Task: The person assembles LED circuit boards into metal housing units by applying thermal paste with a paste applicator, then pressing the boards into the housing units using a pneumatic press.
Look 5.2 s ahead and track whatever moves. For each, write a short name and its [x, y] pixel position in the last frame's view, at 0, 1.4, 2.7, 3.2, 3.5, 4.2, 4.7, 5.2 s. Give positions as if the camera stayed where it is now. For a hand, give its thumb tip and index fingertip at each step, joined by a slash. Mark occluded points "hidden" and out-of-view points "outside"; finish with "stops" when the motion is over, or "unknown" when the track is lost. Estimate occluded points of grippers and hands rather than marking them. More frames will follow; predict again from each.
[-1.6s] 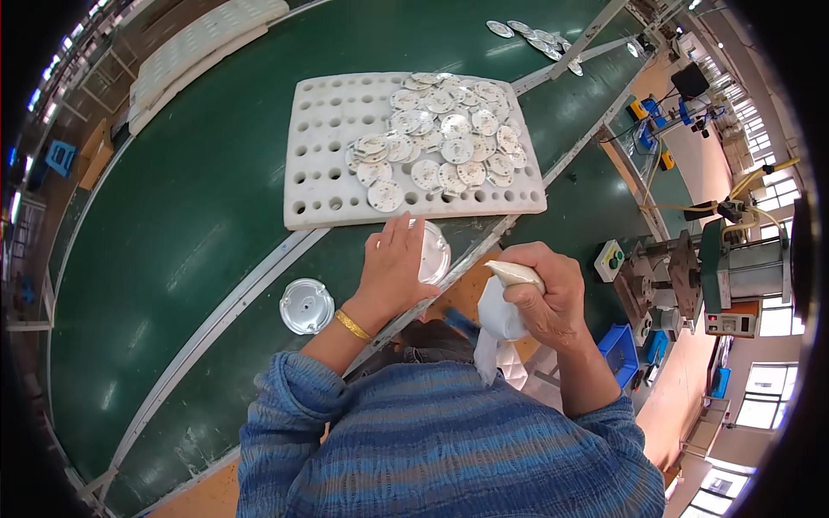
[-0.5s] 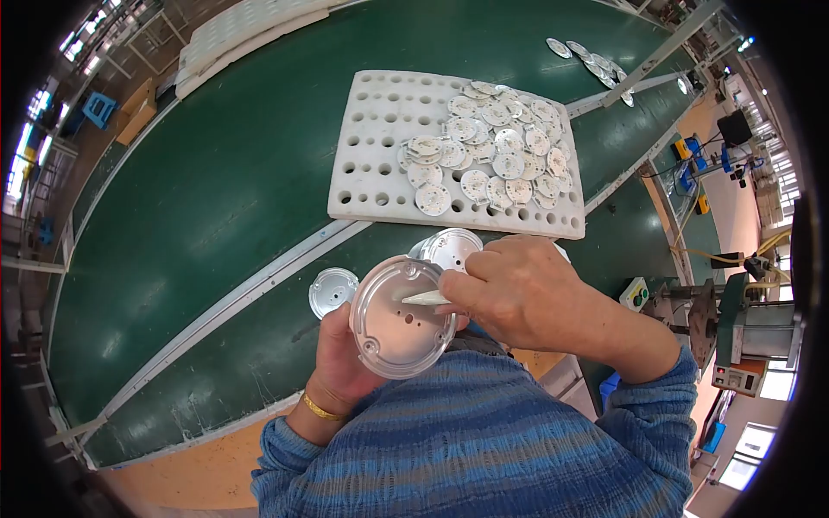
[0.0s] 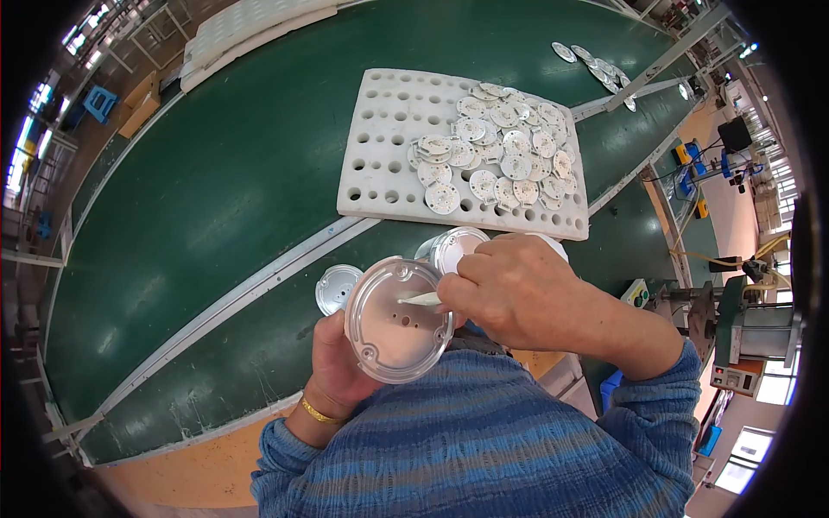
white paste piping bag: [505, 275] [512, 280] [525, 281] [513, 279] [510, 267] [532, 296] [563, 300] [603, 300]
round silver metal housing: [399, 320] [402, 321] [386, 320] [397, 325] [393, 327] [340, 307] [298, 328] [298, 328]
round silver metal housing: [462, 251] [462, 251] [462, 251] [462, 251] [462, 251] [462, 251] [462, 251] [479, 257]
left hand: [335, 299]/[406, 269] [337, 305]/[406, 276] [312, 314]/[379, 283] [325, 323]/[383, 299] [324, 324]/[384, 300] [290, 295]/[342, 276] [261, 328]/[253, 323] [483, 294]/[484, 228]
right hand: [457, 308]/[469, 296] [470, 312]/[488, 295] [469, 324]/[476, 317] [452, 347]/[455, 334] [443, 322]/[450, 307] [514, 292]/[518, 264] [565, 299]/[563, 263] [605, 300]/[594, 269]

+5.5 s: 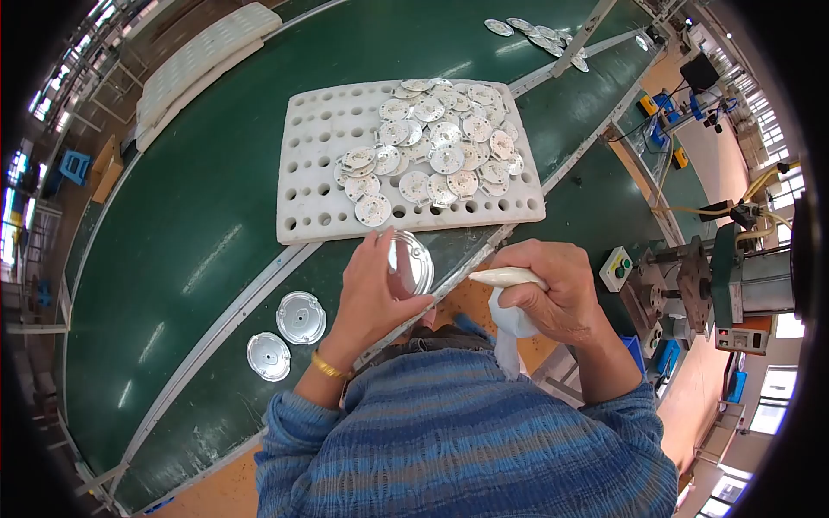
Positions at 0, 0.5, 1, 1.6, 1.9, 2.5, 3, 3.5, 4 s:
white paste piping bag: [516, 298] [432, 302] [408, 303] [430, 293] [426, 295] [393, 301] [418, 319] [446, 325] [471, 327]
round silver metal housing: [405, 263] [328, 363] [288, 373] [261, 359] [274, 354] [277, 365] [274, 345] [208, 393] [228, 381]
left hand: [421, 296]/[393, 231] [281, 333]/[368, 292] [256, 349]/[341, 297] [237, 344]/[316, 285] [255, 341]/[321, 287] [254, 355]/[323, 306] [240, 321]/[306, 293] [201, 398]/[214, 377] [217, 382]/[208, 380]
right hand: [492, 306]/[491, 271] [386, 342]/[400, 321] [361, 341]/[373, 334] [379, 346]/[389, 334] [377, 368]/[385, 358] [355, 358]/[353, 338] [409, 307]/[417, 270] [493, 294]/[474, 272] [537, 301]/[496, 272]

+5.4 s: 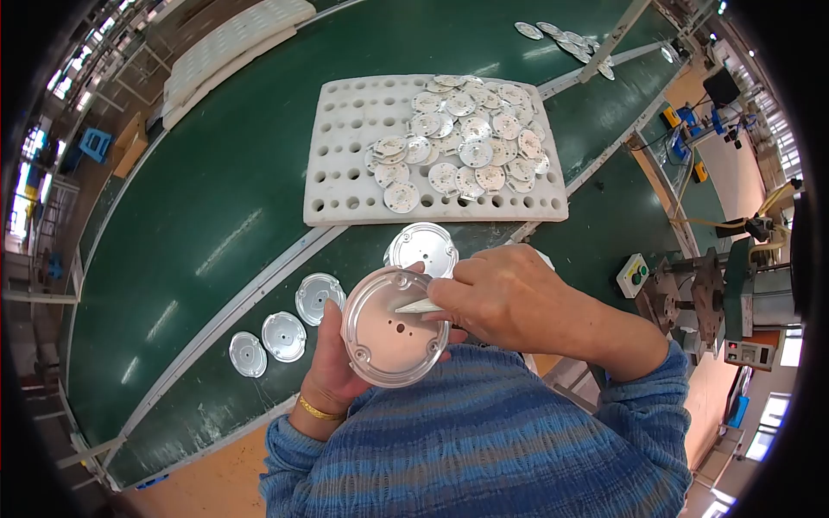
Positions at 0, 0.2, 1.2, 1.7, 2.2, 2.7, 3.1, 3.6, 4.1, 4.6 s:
white paste piping bag: [492, 285] [486, 289] [491, 298] [409, 327] [516, 303] [522, 307] [533, 299] [537, 298] [467, 278] [474, 270]
round silver metal housing: [395, 328] [381, 338] [372, 335] [373, 340] [308, 305] [280, 242] stops
round silver metal housing: [424, 250] [424, 250] [424, 250] [424, 250] [424, 250] [424, 250] [424, 250] [415, 260] [367, 325] [346, 321]
left hand: [316, 290]/[415, 268] [297, 306]/[399, 276] [296, 314]/[387, 273] [304, 319]/[388, 281] [266, 293]/[302, 273] [243, 263]/[258, 261] [435, 288]/[419, 219] [414, 261]/[424, 223] [298, 302]/[374, 273] [279, 299]/[365, 264]
right hand: [444, 321]/[449, 293] [425, 331]/[430, 310] [432, 364]/[437, 356] [416, 341]/[426, 320] [500, 297]/[508, 266] [515, 305]/[524, 268] [523, 296]/[523, 266] [502, 294]/[507, 270] [419, 319]/[428, 302] [419, 317]/[427, 308]

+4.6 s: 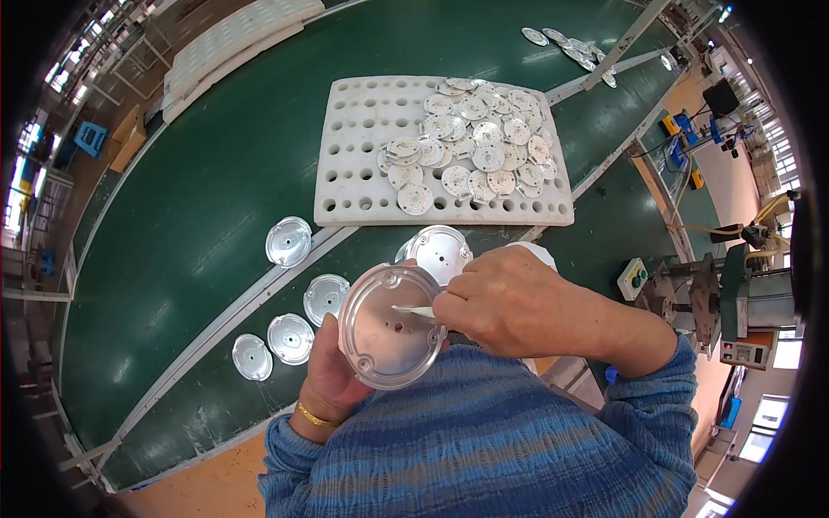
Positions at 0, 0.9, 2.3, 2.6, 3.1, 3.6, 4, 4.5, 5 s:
white paste piping bag: [512, 275] [490, 292] [551, 308] [571, 304] [550, 303] [561, 304] [502, 294] [509, 278] [512, 275]
round silver metal housing: [391, 326] [400, 334] [254, 280] stops
round silver metal housing: [439, 254] [439, 254] [439, 254] [444, 256] [412, 271] [446, 259] [427, 296] [417, 320] [411, 317]
left hand: [319, 305]/[400, 268] [340, 320]/[409, 283] [431, 287]/[401, 223] [461, 288]/[459, 226] [439, 287]/[407, 225] [462, 284]/[448, 224] [378, 265]/[440, 250] [363, 308]/[428, 272] [355, 309]/[424, 268]
right hand: [458, 320]/[465, 311] [444, 333]/[457, 317] [539, 304]/[536, 274] [558, 307]/[552, 276] [525, 294]/[518, 271] [539, 310]/[532, 273] [503, 306]/[513, 289] [475, 310]/[474, 296] [471, 311]/[477, 302]

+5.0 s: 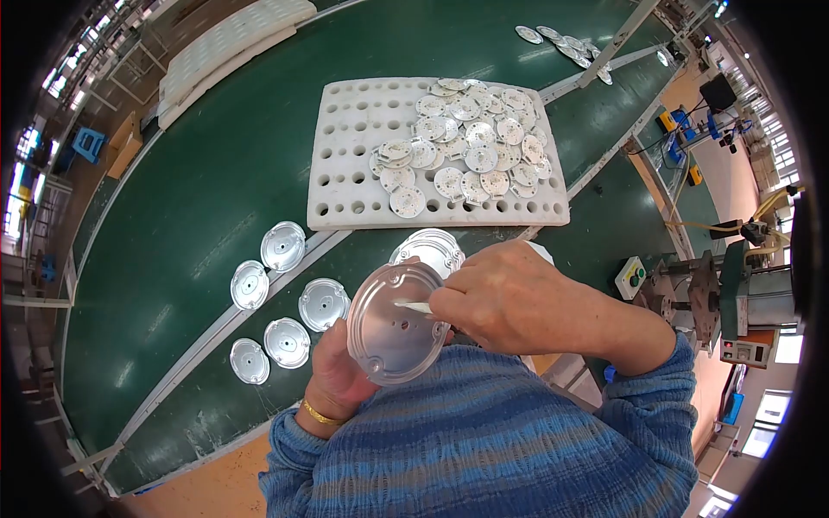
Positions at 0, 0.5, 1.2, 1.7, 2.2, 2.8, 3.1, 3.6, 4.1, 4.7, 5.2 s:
white paste piping bag: [499, 280] [513, 285] [449, 325] [515, 312] [527, 318] [539, 310] [553, 307] [483, 298] [492, 299] [501, 302] [509, 293]
round silver metal housing: [398, 322] [398, 321] [399, 324] [327, 350] [349, 292] [359, 257] stops
round silver metal housing: [426, 262] [426, 262] [426, 262] [426, 262] [426, 262] [426, 262] [433, 264] [407, 316] [396, 343] [390, 341] [399, 341]
left hand: [338, 317]/[410, 273] [336, 314]/[409, 267] [344, 308]/[403, 279] [291, 340]/[324, 321] [321, 289]/[347, 271] [426, 300]/[385, 247] [445, 300]/[427, 234] [351, 298]/[428, 269] [343, 355]/[406, 292] [337, 364]/[395, 290] [343, 359]/[391, 302]
right hand: [456, 317]/[463, 308] [456, 351]/[465, 342] [449, 351]/[454, 317] [506, 319]/[510, 273] [517, 327]/[521, 287] [528, 309]/[524, 279] [535, 304]/[530, 278] [487, 315]/[490, 288] [451, 346]/[455, 326] [462, 346]/[473, 335] [456, 368]/[463, 359]

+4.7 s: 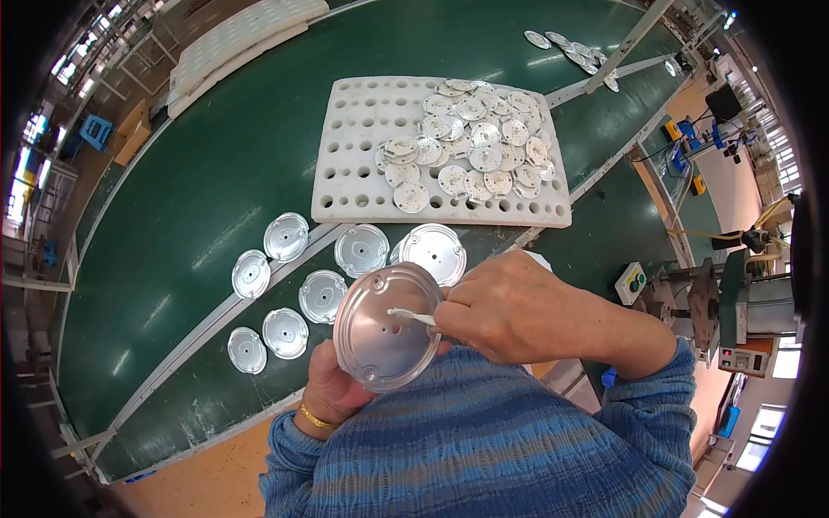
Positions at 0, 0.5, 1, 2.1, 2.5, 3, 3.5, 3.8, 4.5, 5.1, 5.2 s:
white paste piping bag: [499, 290] [508, 281] [423, 317] [479, 297] [464, 301] [480, 301] [548, 301] [565, 294] [444, 293] [480, 282] [481, 282]
round silver metal housing: [387, 326] [397, 328] [385, 328] [274, 376] [248, 405] [244, 395] stops
round silver metal housing: [431, 254] [431, 254] [431, 254] [431, 254] [431, 254] [431, 254] [439, 256] [440, 258] [393, 305] [378, 331] [376, 330]
left hand: [333, 342]/[395, 277] [340, 340]/[391, 289] [321, 335]/[379, 281] [246, 388]/[270, 358] [231, 419]/[240, 396] [227, 384]/[209, 400] [445, 294]/[444, 227] [448, 297]/[448, 224] [319, 291]/[408, 255] [326, 352]/[380, 271] [321, 352]/[377, 266]
right hand: [459, 334]/[470, 322] [452, 356]/[460, 345] [430, 343]/[443, 314] [482, 284]/[489, 261] [472, 281]/[481, 258] [483, 282]/[483, 264] [531, 284]/[533, 266] [548, 276]/[549, 262] [457, 307]/[472, 291] [428, 335]/[427, 312] [430, 336]/[431, 314]

